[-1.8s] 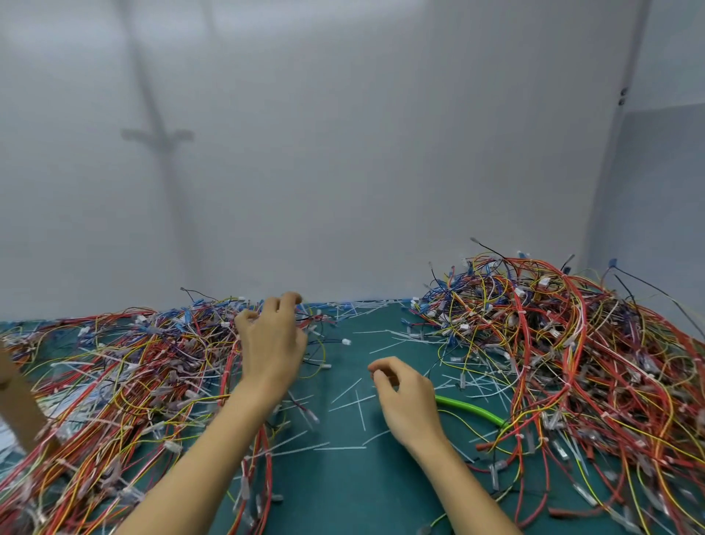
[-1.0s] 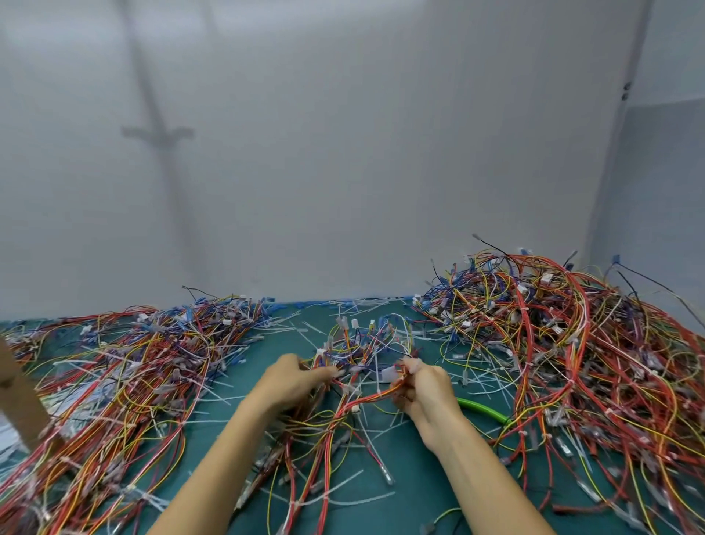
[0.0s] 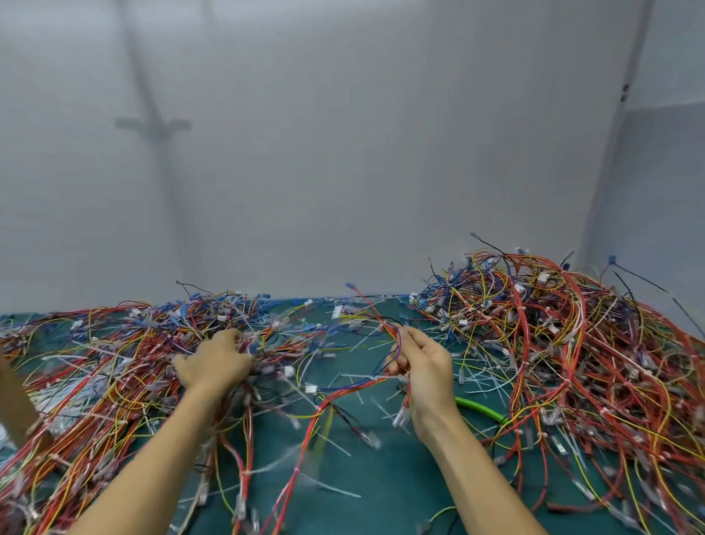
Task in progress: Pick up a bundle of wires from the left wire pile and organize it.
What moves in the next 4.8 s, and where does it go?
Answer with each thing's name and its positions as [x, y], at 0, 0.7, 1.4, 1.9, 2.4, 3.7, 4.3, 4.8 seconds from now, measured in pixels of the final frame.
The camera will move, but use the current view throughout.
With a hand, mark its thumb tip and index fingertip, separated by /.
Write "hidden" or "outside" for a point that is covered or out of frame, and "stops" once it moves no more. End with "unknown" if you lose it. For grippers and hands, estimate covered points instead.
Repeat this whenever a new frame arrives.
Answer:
red and yellow wire harness with blue terminals: [352, 388] [350, 405] [363, 395] [382, 384] [382, 379] [360, 369] [342, 318] [375, 348]
tangled bunch of multicolored wires: [240, 397] [247, 399] [256, 393] [255, 401] [239, 416] [204, 391] stops
left hand: [242, 354]/[244, 334] [286, 329]/[286, 336] [270, 294]/[270, 299] [271, 331]/[269, 300] [268, 398]/[285, 353] [378, 324]/[384, 298] [324, 219]/[310, 198] [334, 361]/[335, 365]
right hand: [396, 329]/[386, 340] [385, 341]/[368, 344] [398, 332]/[383, 331] [430, 308]/[415, 306] [447, 310]/[433, 309] [401, 324]/[391, 304] [328, 387]/[310, 391] [377, 349]/[377, 355]

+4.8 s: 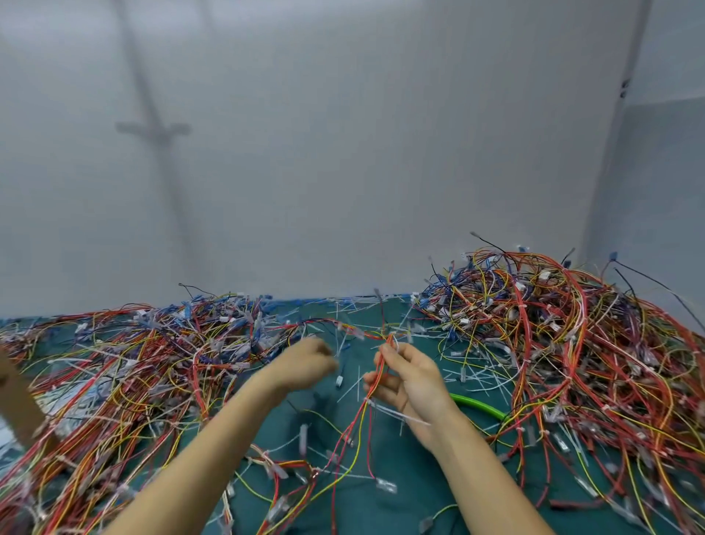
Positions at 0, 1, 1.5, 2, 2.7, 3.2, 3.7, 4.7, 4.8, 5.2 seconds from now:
red and yellow wire harness with blue terminals: [377, 347] [388, 347] [386, 347] [374, 336] [353, 323] [357, 385] [379, 386] [399, 360] [393, 360] [366, 356]
tangled bunch of multicolored wires: [204, 403] [217, 438] [190, 430] [174, 411] stops
left hand: [336, 361]/[337, 365] [265, 472]/[281, 467] [240, 429]/[231, 431] [342, 295]/[363, 334] [357, 329]/[374, 319] [367, 381]/[383, 366] [351, 384]/[381, 382] [400, 374]/[399, 379] [397, 369]/[394, 376] [366, 344]/[368, 342]
right hand: [378, 348]/[378, 354] [412, 342]/[406, 348] [408, 342]/[402, 350] [371, 355]/[368, 353] [399, 354]/[394, 326] [361, 364]/[365, 353] [380, 339]/[377, 342] [393, 328]/[388, 330] [388, 330]/[386, 327] [403, 344]/[390, 343]

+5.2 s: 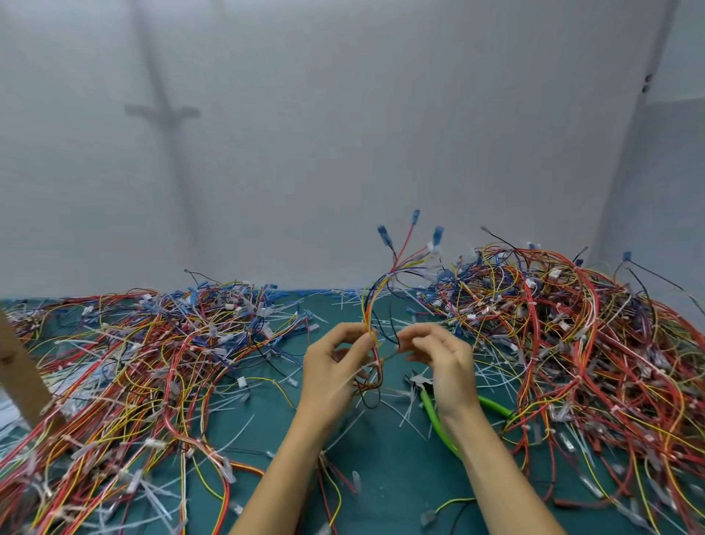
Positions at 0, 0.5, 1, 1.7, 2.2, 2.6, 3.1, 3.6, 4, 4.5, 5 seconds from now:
red and yellow wire harness with blue terminals: [372, 347] [359, 353] [380, 349] [369, 352] [366, 356] [403, 341] [371, 331] [358, 337] [352, 326] [383, 354] [343, 383]
left hand: [372, 335]/[375, 334] [349, 321]/[353, 318] [355, 362]/[363, 368] [363, 360]/[368, 357] [362, 339]/[361, 339] [393, 362]/[386, 378] [371, 345]/[378, 349] [351, 333]/[359, 329] [332, 352]/[353, 333] [323, 343]/[350, 353] [349, 337]/[352, 348]
right hand: [410, 337]/[397, 336] [362, 357]/[361, 351] [396, 331]/[391, 328] [404, 341]/[396, 319] [349, 369]/[354, 353] [395, 330]/[395, 328] [395, 336]/[390, 334] [355, 377]/[356, 377] [412, 320]/[401, 323] [394, 346]/[391, 335] [358, 394]/[339, 389]

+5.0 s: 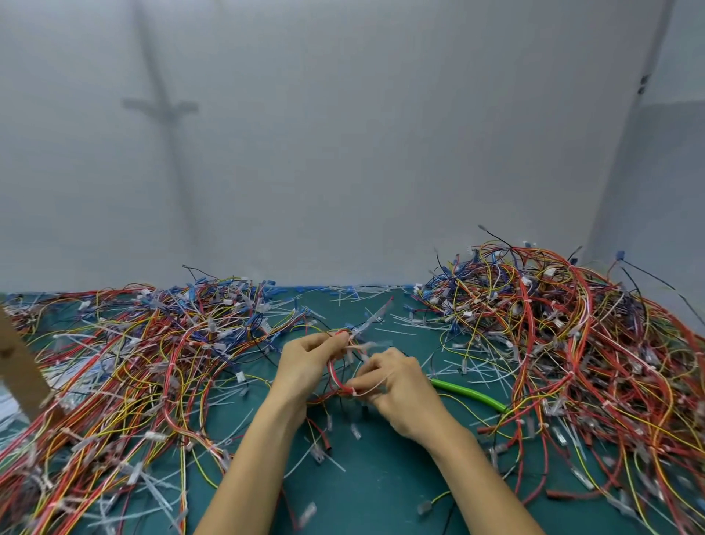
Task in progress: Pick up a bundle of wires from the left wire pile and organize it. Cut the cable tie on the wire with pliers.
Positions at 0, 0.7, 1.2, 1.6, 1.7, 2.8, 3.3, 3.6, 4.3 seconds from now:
red and yellow wire harness with blue terminals: [342, 377] [375, 358] [385, 360] [373, 370] [373, 370] [375, 376] [359, 371] [355, 371] [366, 372]
green-handled cutting pliers: [455, 390] [455, 390] [455, 390] [455, 390] [455, 390] [455, 390] [437, 404] [426, 351] [449, 329]
left hand: [347, 332]/[350, 344] [380, 352]/[378, 333] [317, 311]/[285, 301] [340, 316]/[360, 330] [359, 321]/[369, 332] [370, 330]/[367, 337] [329, 325]/[328, 335] [320, 326]/[321, 337] [347, 330]/[342, 344]
right hand: [356, 389]/[337, 384] [385, 318]/[387, 319] [379, 333]/[392, 316] [360, 349]/[365, 331] [361, 351]/[364, 334] [398, 325]/[380, 345] [440, 375]/[443, 381] [430, 330]/[436, 331] [433, 315]/[446, 318]

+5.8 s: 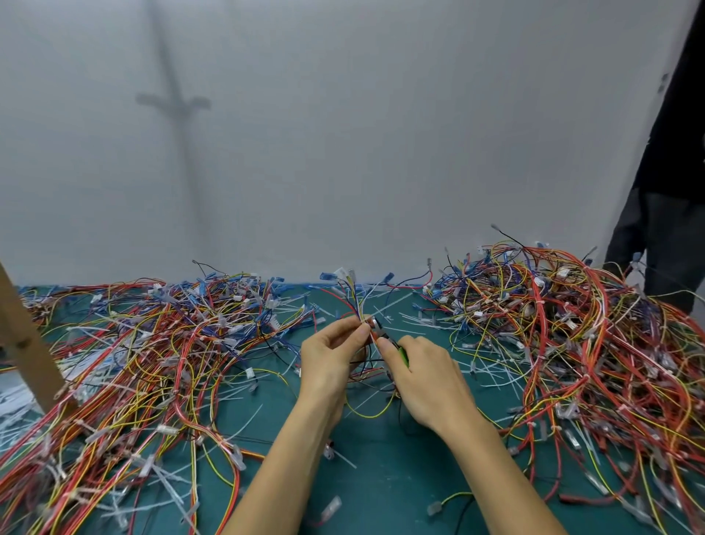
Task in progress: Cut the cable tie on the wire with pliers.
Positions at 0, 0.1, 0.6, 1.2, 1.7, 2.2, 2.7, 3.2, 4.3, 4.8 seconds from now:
red and yellow wire harness with blue terminals: [366, 359] [367, 359] [372, 359] [379, 359] [369, 337] [367, 332] [366, 349] [358, 351] [364, 351] [369, 350]
green-handled cutting pliers: [399, 352] [399, 351] [402, 351] [408, 351] [463, 326] [414, 346] [414, 348] [403, 357] [399, 358] [411, 355]
left hand: [368, 329]/[367, 320] [368, 327]/[369, 319] [373, 327]/[376, 320] [369, 326]/[372, 320] [356, 316]/[333, 297] [339, 328]/[337, 291] [363, 332]/[321, 296] [354, 327]/[316, 300] [364, 334]/[334, 298] [363, 339]/[321, 299]
right hand: [381, 337]/[395, 366] [381, 338]/[395, 363] [382, 335]/[402, 367] [387, 330]/[398, 366] [447, 297]/[434, 315] [386, 336]/[394, 347] [385, 333]/[382, 347] [380, 347]/[402, 359] [379, 343]/[402, 376] [375, 345]/[386, 364]

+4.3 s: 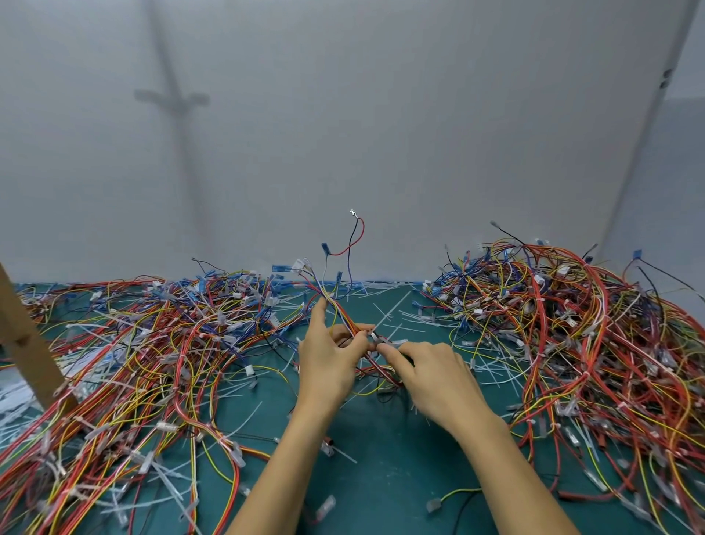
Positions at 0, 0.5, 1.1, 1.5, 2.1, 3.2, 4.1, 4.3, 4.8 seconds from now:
red and yellow wire harness with blue terminals: [363, 349] [369, 347] [368, 344] [358, 335] [358, 333] [359, 335] [377, 328] [379, 329] [372, 329]
green-handled cutting pliers: [399, 355] [411, 352] [413, 342] [400, 355] [400, 355] [411, 353] [431, 345] [428, 343] [422, 341]
left hand: [364, 332]/[334, 295] [363, 337]/[321, 296] [366, 329]/[308, 289] [358, 321]/[295, 282] [360, 321]/[299, 285] [353, 321]/[299, 295] [316, 310]/[334, 321] [386, 338]/[389, 323] [369, 331]/[368, 325]
right hand: [379, 341]/[401, 374] [375, 342]/[386, 361] [394, 313]/[393, 351] [375, 340]/[396, 369] [375, 335]/[396, 370] [376, 339]/[391, 365] [406, 326]/[405, 325] [401, 333]/[395, 326] [393, 331]/[390, 333]

